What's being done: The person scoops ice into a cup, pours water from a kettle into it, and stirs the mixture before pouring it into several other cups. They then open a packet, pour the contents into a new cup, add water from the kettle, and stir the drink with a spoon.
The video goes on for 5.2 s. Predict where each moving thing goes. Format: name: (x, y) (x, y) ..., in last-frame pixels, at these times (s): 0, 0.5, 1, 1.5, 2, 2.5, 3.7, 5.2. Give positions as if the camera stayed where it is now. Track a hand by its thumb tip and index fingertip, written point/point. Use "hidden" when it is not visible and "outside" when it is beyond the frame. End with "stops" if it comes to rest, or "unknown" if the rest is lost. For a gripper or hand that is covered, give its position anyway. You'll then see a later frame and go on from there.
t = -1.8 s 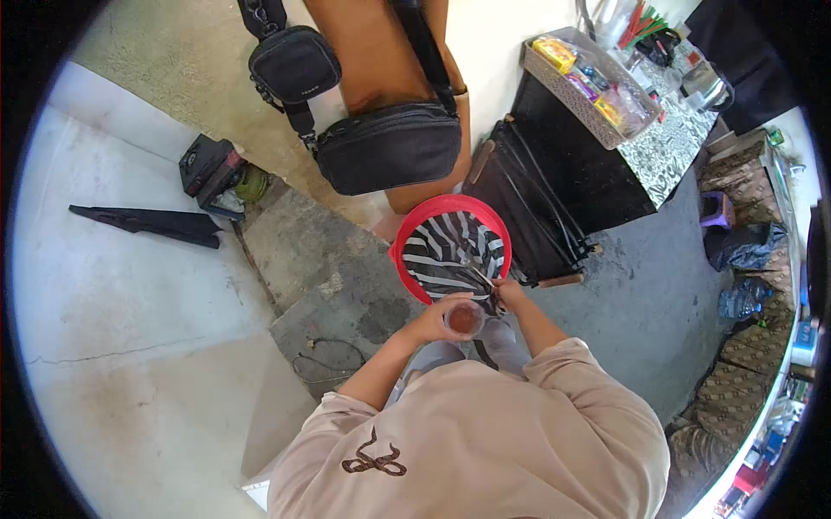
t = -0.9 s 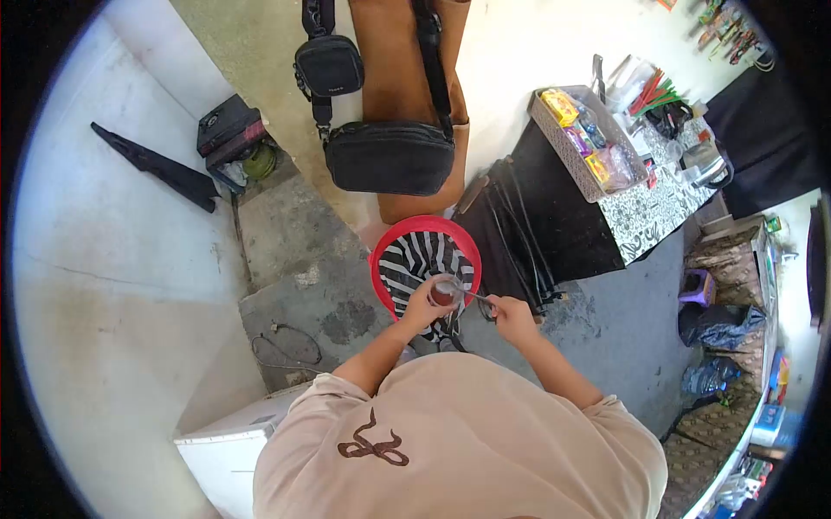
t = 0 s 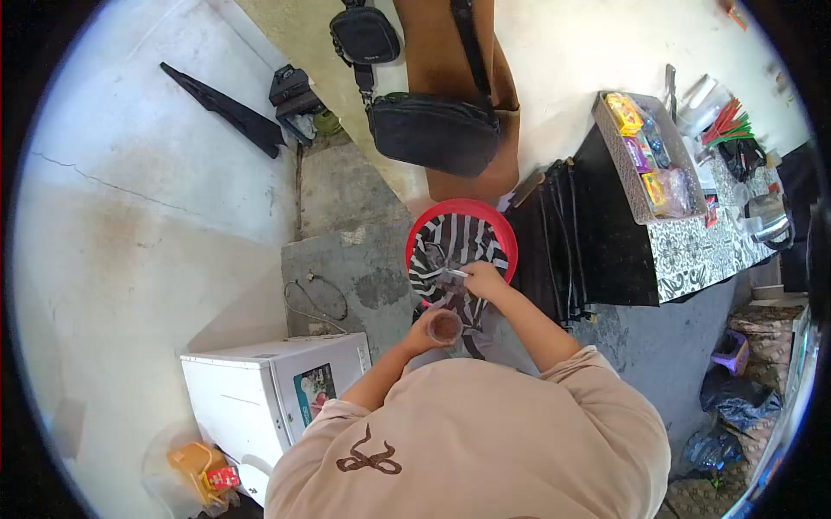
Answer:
clear plastic cup of brown iced drink: (444, 327) (430, 295) (418, 289) (421, 294) (420, 279) (415, 277) (409, 272) (596, 429)
metal spoon: (456, 272) (459, 278) (462, 282) (465, 285) (456, 285) (457, 283) (472, 291) (609, 476)
left hand: (453, 345)/(452, 316) (442, 312)/(435, 281) (426, 308)/(423, 276) (430, 311)/(427, 279) (429, 295)/(425, 266) (423, 294)/(420, 265) (419, 288)/(411, 259) (585, 444)/(606, 426)
right hand: (467, 281)/(459, 274) (483, 287)/(482, 285) (468, 296)/(465, 291) (471, 301)/(470, 291) (462, 299)/(461, 292) (462, 298)/(464, 290) (492, 308)/(485, 301) (596, 496)/(611, 482)

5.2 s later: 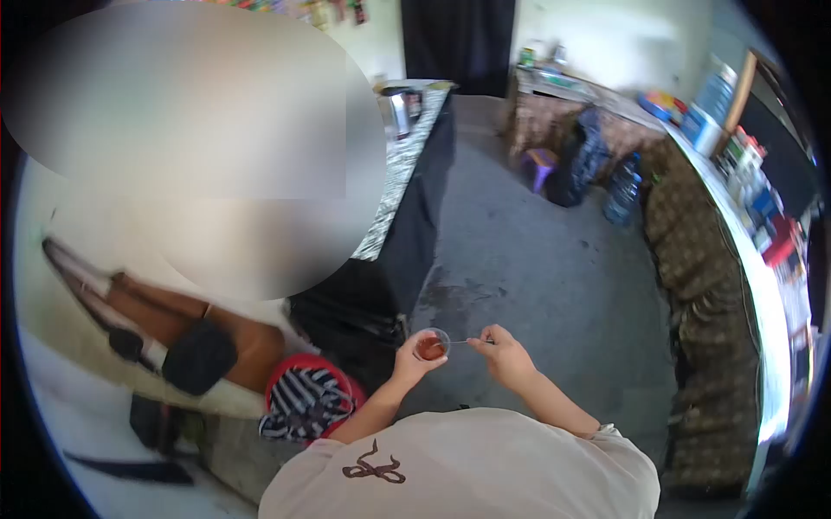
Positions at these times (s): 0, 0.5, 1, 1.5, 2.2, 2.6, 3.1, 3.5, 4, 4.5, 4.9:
clear plastic cup of brown iced drink: (431, 346) (490, 289) (454, 187) (408, 172) (398, 152) (394, 141) stops
metal spoon: (465, 341) (506, 259) (446, 196) (411, 161) (388, 147) (389, 132) (392, 124) stops
steel electric kettle with black handle: (400, 112) (400, 112) (400, 112) (400, 112) (398, 110) (416, 96) stops
left hand: (445, 359)/(434, 336) (501, 301)/(496, 278) (467, 191)/(457, 181) (419, 171)/(402, 167) (404, 148)/(387, 153) (402, 138)/(385, 139) stops
right hand: (494, 355)/(472, 339) (508, 274)/(495, 253) (463, 175)/(450, 157) (431, 128)/(429, 127) (402, 98)/(402, 91) (419, 78)/(413, 73) (412, 89)/(401, 75) (408, 90)/(397, 76) (409, 89)/(397, 74) stops

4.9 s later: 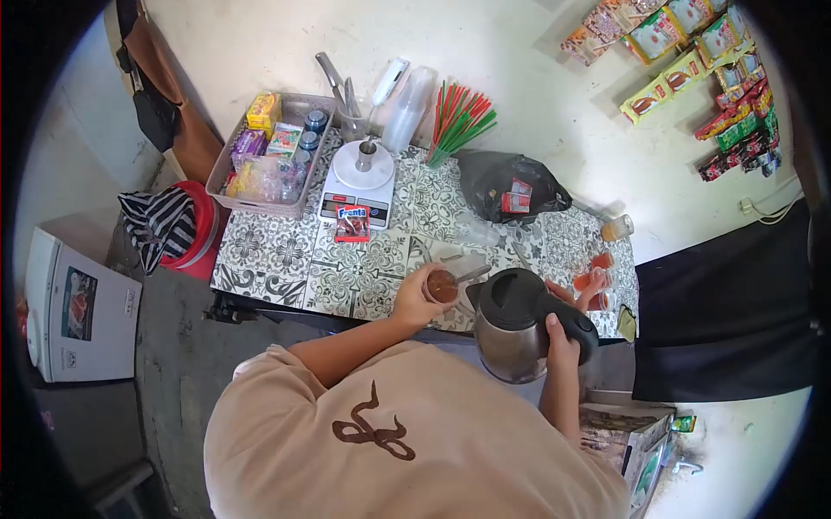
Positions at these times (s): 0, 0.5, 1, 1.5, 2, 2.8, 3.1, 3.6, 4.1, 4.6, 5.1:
clear plastic cup of brown iced drink: (441, 285) (422, 274) (382, 264) (407, 251) (483, 299) (591, 322) (636, 299) (584, 240) (575, 253) (582, 256) (586, 255)
metal spoon: (469, 275) (449, 263) (413, 249) (455, 243) (524, 307) (637, 320) (670, 299) hidden hidden hidden (602, 261)
steel electric kettle with black handle: (519, 323) (527, 313) (527, 286) (522, 276) stops
left hand: (455, 304)/(444, 269) (439, 292)/(428, 257) (410, 281)/(392, 247) (447, 281)/(436, 232) (503, 327)/(512, 278) (499, 306)/(517, 254) (489, 273)/(487, 238) (477, 307)/(466, 271) (435, 316)/(425, 302) (466, 304)/(468, 292) (395, 237)/(401, 235)
right hand: (548, 314)/(599, 280) (570, 312)/(587, 303) (572, 291)/(584, 282) (520, 296)/(539, 299) (482, 321)/(567, 300) (610, 309)/(665, 307) (647, 288)/(691, 291) (594, 234)/(628, 223) (588, 244)/(618, 233) (588, 249)/(624, 238) (597, 269)/(631, 267)

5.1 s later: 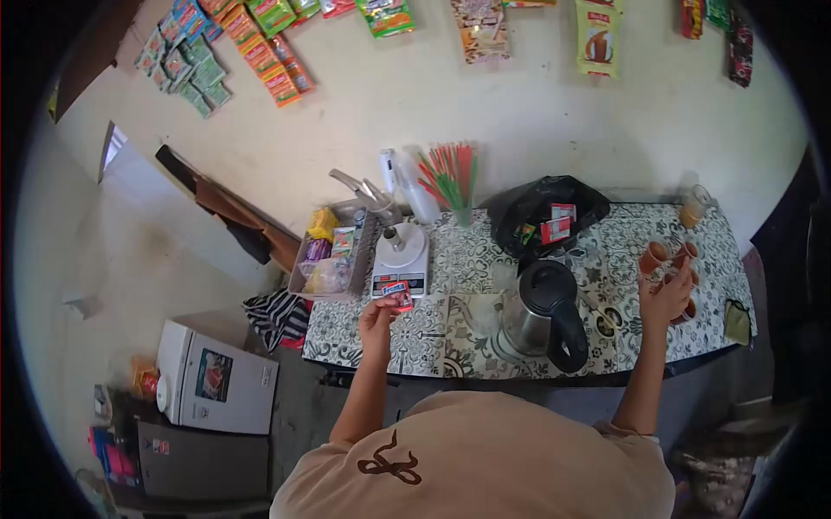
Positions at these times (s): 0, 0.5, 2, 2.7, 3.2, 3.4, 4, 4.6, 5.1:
stack of clear plastic cups: (484, 314) (484, 314) (546, 289) (628, 353) (616, 379) (513, 397) (451, 308) (441, 303) (441, 303)
single clear plastic cup: hidden hidden (424, 329) (468, 323) (442, 329) (365, 355) (250, 402) (334, 362) (337, 375)
left hand: (390, 305)/(393, 303) (402, 288)/(379, 280) (404, 339)/(401, 322) (463, 330)/(444, 317) (429, 335)/(411, 318) (357, 360)/(340, 345) (260, 420)/(240, 410) (317, 380)/(294, 355) (277, 379)/(269, 369)
right hand: (647, 275)/(686, 257) (614, 332)/(636, 314) (576, 344)/(592, 286) (623, 378)/(651, 364) (605, 397)/(636, 390) (515, 419)/(530, 406) (427, 328)/(452, 301) (349, 361)/(351, 358) (338, 359)/(345, 357)

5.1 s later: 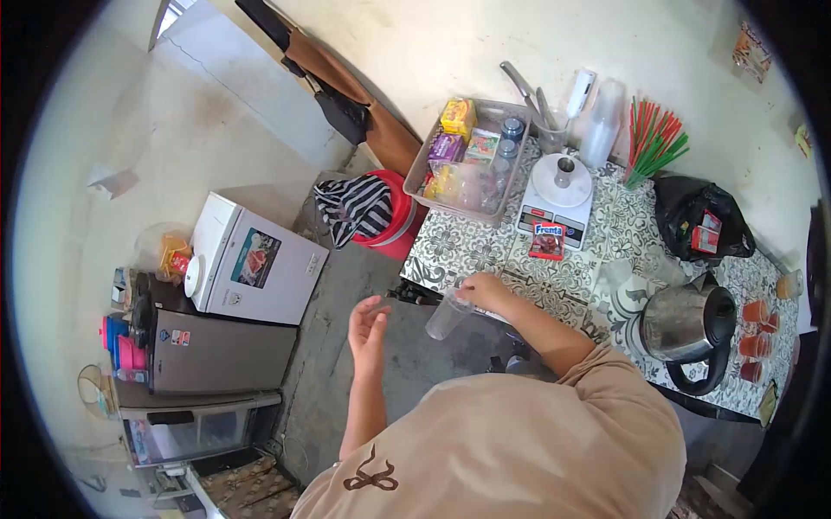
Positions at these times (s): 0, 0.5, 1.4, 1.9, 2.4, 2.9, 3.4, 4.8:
single clear plastic cup: (449, 314) (437, 319) (491, 276) (468, 266) (446, 271) (446, 278) (449, 266) (450, 268)
red Frenta drink packet: (547, 240) (548, 237) (560, 234) (537, 250) (515, 271) (489, 276) (501, 273) (548, 239)
left hand: (386, 318)/(374, 300) (451, 337)/(419, 292) (498, 301)/(475, 246) (468, 292)/(450, 223) (455, 301)/(450, 224) (445, 305)/(450, 233) (448, 296)/(439, 224) (450, 292)/(436, 233)
right hand: (457, 294)/(464, 293) (518, 262)/(534, 241) (564, 232)/(568, 228) (522, 257)/(533, 224) (492, 282)/(504, 246) (468, 283)/(477, 248) (487, 283)/(504, 264) (553, 246)/(581, 239)

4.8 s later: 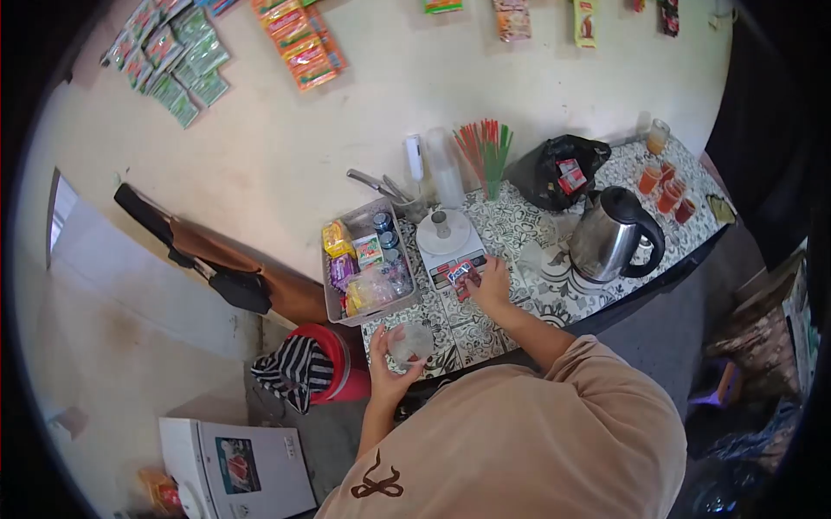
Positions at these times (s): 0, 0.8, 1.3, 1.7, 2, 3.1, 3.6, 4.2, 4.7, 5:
steel electric kettle with black handle: (613, 235) (612, 235) (614, 240) (613, 276) (576, 303) (495, 329) (491, 330) (499, 322) (623, 247) (630, 224)
single clear plastic cup: (410, 344) (462, 303) (448, 311) (461, 318) (477, 320) (447, 334) (448, 335) (440, 327) (466, 296) (509, 275)
left hand: (424, 363)/(381, 325) (471, 327)/(434, 275) (462, 332)/(421, 285) (469, 337)/(437, 290) (482, 339)/(462, 289) (455, 356)/(433, 307) (452, 359)/(433, 309) (446, 350)/(431, 299) (477, 316)/(443, 273) (521, 290)/(482, 251)
right hand: (470, 279)/(486, 257) (641, 226)/(641, 217) (643, 230)/(668, 219) (641, 260)/(674, 230) (608, 284)/(649, 220) (477, 331)/(542, 216) (473, 328)/(540, 211) (508, 304)/(587, 230) (656, 242)/(678, 221) (655, 214)/(667, 199)

